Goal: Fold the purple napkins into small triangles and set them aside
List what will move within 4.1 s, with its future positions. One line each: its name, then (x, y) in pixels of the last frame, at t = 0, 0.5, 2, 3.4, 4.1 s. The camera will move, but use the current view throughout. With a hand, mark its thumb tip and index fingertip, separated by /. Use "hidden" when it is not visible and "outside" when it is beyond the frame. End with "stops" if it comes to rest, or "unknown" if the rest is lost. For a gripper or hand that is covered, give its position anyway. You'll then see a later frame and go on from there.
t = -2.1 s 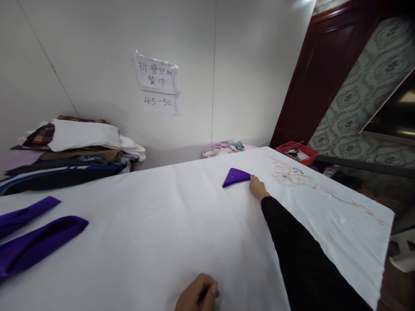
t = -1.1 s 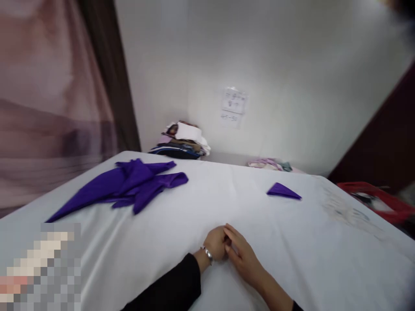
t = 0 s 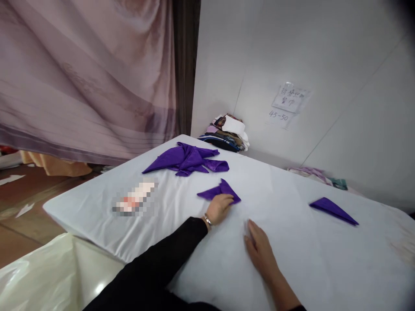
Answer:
purple satin napkin: (220, 192) (251, 218) (251, 220) (249, 225) (249, 225)
left hand: (230, 205)/(234, 203) (245, 228)/(244, 209) (236, 227)/(236, 212) (244, 234)/(243, 232) (244, 242)/(242, 245)
right hand: (247, 238)/(248, 222) (263, 226)/(255, 219) (279, 226)/(276, 217) (246, 231)/(246, 231) (247, 231)/(248, 243)

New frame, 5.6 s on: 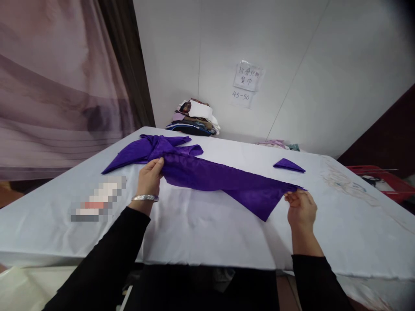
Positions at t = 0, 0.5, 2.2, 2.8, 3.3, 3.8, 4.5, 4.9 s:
purple satin napkin: (228, 182) (221, 194) (226, 160) (218, 184) (219, 213) (219, 208) (221, 198) (217, 215)
left hand: (164, 159)/(165, 163) (173, 161)/(175, 163) (184, 107)/(183, 115) (161, 189)/(161, 189) unknown
right hand: (298, 191)/(296, 194) (275, 178)/(274, 180) (277, 156)/(272, 153) (277, 220)/(263, 210) (294, 268)/(280, 253) (297, 226)/(300, 227) (306, 197)/(308, 196) (310, 221)/(307, 211)

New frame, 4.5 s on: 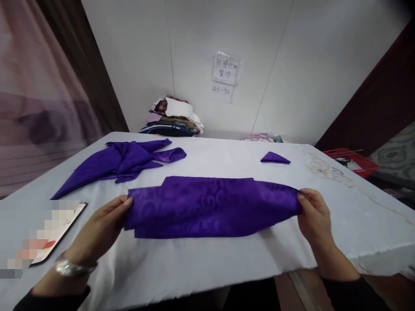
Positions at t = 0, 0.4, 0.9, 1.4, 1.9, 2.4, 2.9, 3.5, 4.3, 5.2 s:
purple satin napkin: (211, 206) (207, 230) (209, 212) (210, 206) (212, 207) (215, 209) (209, 207) (209, 206) (212, 210) (212, 210)
right hand: (298, 195)/(299, 193) (305, 222)/(301, 210) (263, 186)/(261, 185) (258, 183)/(256, 182) (258, 184)/(257, 184) (258, 183)/(258, 186) (257, 181)/(256, 185) (257, 181)/(257, 181) (237, 184)/(243, 178) (253, 220)/(256, 204)

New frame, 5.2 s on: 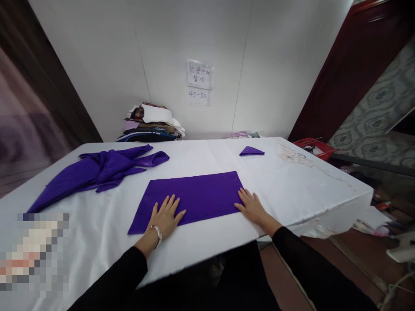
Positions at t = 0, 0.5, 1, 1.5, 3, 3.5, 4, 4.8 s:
left hand: (182, 211)/(178, 198) (225, 205)/(218, 193) (153, 215)/(145, 205) unknown
right hand: (234, 204)/(236, 192) (243, 205)/(243, 193) (244, 206)/(243, 195) (167, 228)/(171, 208) (222, 198)/(226, 186) (195, 194)/(197, 183) (228, 183)/(232, 175) unknown

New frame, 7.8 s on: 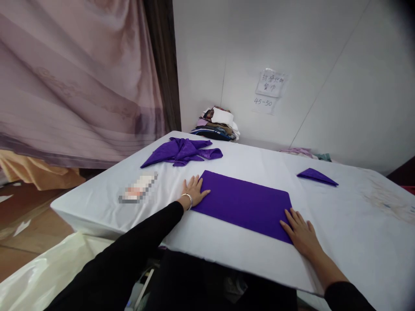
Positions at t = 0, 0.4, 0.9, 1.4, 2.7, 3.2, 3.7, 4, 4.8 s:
purple satin napkin: (241, 203) (241, 203) (241, 203) (241, 203) (241, 203) (240, 196) (260, 198) (268, 206) (270, 206)
left hand: (213, 191)/(206, 180) (259, 220)/(254, 202) (204, 195)/(200, 183) unknown
right hand: (287, 227)/(282, 220) (289, 228)/(281, 221) (287, 228)/(280, 221) (208, 210)/(211, 196) (282, 219)/(284, 208) (249, 216)/(251, 204) (263, 200)/(256, 193) (299, 198)/(275, 195) (291, 199)/(288, 190)

